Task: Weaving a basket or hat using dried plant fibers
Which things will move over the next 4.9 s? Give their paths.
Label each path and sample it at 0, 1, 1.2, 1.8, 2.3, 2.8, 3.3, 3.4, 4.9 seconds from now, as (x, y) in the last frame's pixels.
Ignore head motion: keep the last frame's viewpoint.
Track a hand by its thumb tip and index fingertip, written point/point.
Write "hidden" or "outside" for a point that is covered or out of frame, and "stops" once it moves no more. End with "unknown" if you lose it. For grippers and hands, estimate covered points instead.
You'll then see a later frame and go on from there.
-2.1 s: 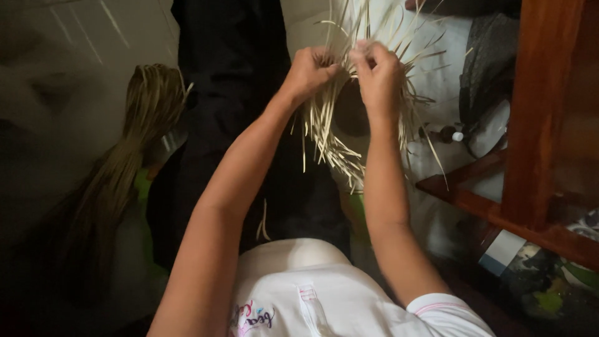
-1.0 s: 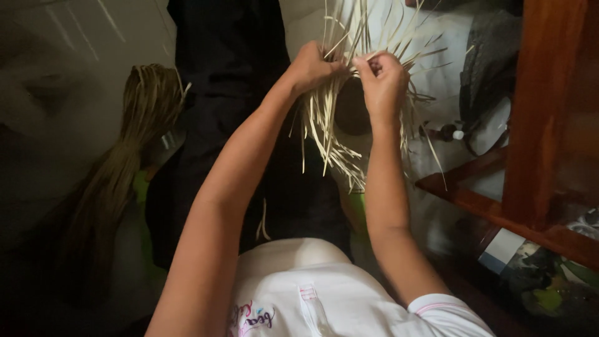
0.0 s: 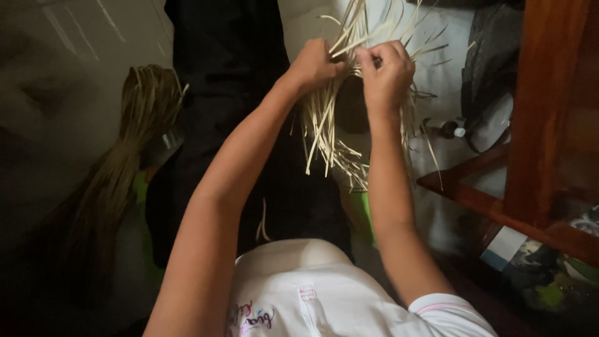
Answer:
partly woven straw basket: (358, 103) (359, 105) (359, 103) (356, 104) (359, 102) (358, 102) (358, 106) (357, 106) (345, 101)
left hand: (342, 68)/(336, 66) (347, 70)/(332, 64) (353, 65)/(338, 66) (352, 65)/(338, 66) (352, 68)/(343, 64) (352, 66)/(346, 62) (348, 65)/(345, 44) (345, 62)/(341, 47) (297, 58)/(299, 56)
right hand: (360, 48)/(370, 59) (357, 69)/(368, 74) (354, 94)/(356, 88) (365, 80)/(365, 78) (375, 72)/(373, 74) (378, 43)/(378, 55) (358, 66)/(362, 68) (356, 67)/(360, 68) (320, 31)/(326, 34)

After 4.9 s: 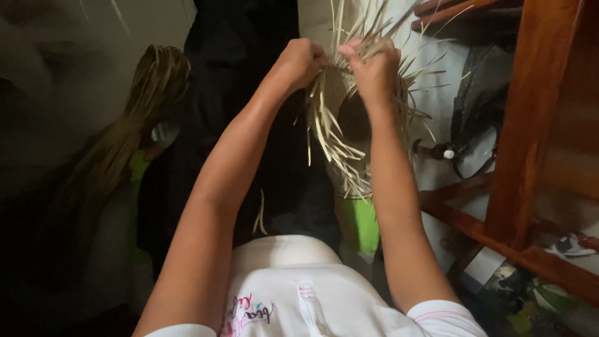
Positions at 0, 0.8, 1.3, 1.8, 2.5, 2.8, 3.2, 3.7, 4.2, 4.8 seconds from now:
left hand: (320, 65)/(321, 64) (322, 61)/(324, 57) (327, 71)/(328, 66) (330, 72)/(327, 72) (331, 66)/(335, 71) (332, 67)/(336, 68) (334, 61)/(335, 67) (331, 67)/(331, 68) (335, 71)/(338, 71) (340, 72)/(342, 72)
right hand: (348, 43)/(352, 47) (338, 58)/(339, 57) (340, 59)/(346, 63) (340, 60)/(342, 60) (334, 66)/(338, 68) (338, 52)/(340, 58) (340, 74)/(342, 74) (343, 63)/(345, 66) (357, 52)/(357, 47) (359, 52)/(358, 49)

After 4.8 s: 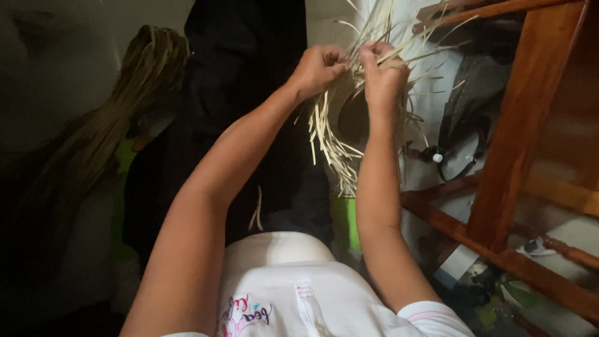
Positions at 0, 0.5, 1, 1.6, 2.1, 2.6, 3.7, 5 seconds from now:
partly woven straw basket: (356, 109) (355, 109) (357, 118) (357, 127) (350, 118) (363, 105) (354, 112) (350, 115)
left hand: (344, 69)/(345, 69) (345, 70)/(347, 73) (346, 68)/(342, 73) (340, 95)/(342, 83) unknown
right hand: (367, 50)/(366, 47) (367, 52)/(365, 51) (406, 113)/(401, 116) (403, 104)/(400, 110) (395, 102)/(392, 103) (407, 87)/(412, 84) (345, 78)/(351, 77) (353, 80)/(357, 77)

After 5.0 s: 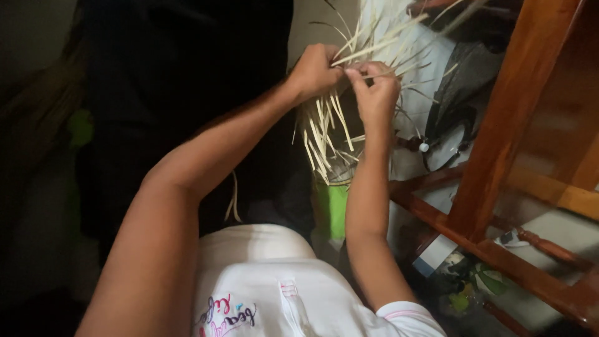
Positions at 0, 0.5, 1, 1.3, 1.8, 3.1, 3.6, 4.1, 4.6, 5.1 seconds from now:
left hand: (336, 74)/(340, 73) (342, 74)/(345, 69) (346, 77)/(342, 77) (346, 73)/(338, 75) (347, 77)/(344, 73) (350, 78)/(345, 72) (353, 77)/(344, 73) (354, 76)/(348, 77) (358, 78)/(345, 80) (353, 74)/(347, 65)
right hand: (353, 70)/(358, 67) (361, 66)/(364, 64) (366, 73)/(370, 63) (357, 69)/(360, 66) (359, 79)/(363, 74) (368, 81)/(375, 81) (367, 97)/(374, 92) (374, 86)/(374, 84) (402, 75)/(408, 78) (359, 105)/(361, 84)

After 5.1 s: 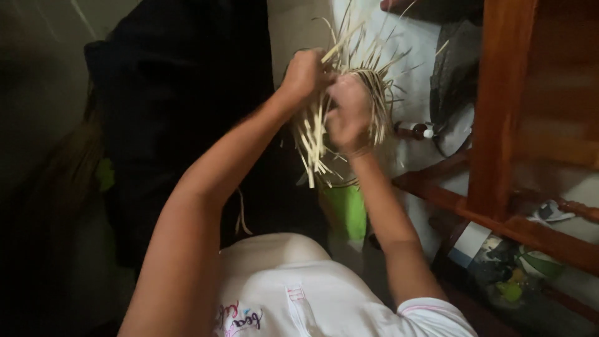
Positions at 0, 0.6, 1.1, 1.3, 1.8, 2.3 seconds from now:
partly woven straw basket: (343, 112) (339, 116) (337, 117) (337, 116) (336, 114) (350, 95)
left hand: (334, 78)/(326, 72) (299, 58)/(285, 52) (315, 75)/(314, 88) (290, 59)/(313, 77) (313, 75)/(315, 71) (318, 76)/(315, 48)
right hand: (339, 108)/(337, 88) (337, 81)/(341, 73) (340, 82)/(343, 79) (381, 73)/(381, 64) (380, 114)/(376, 115) (399, 90)/(396, 85)

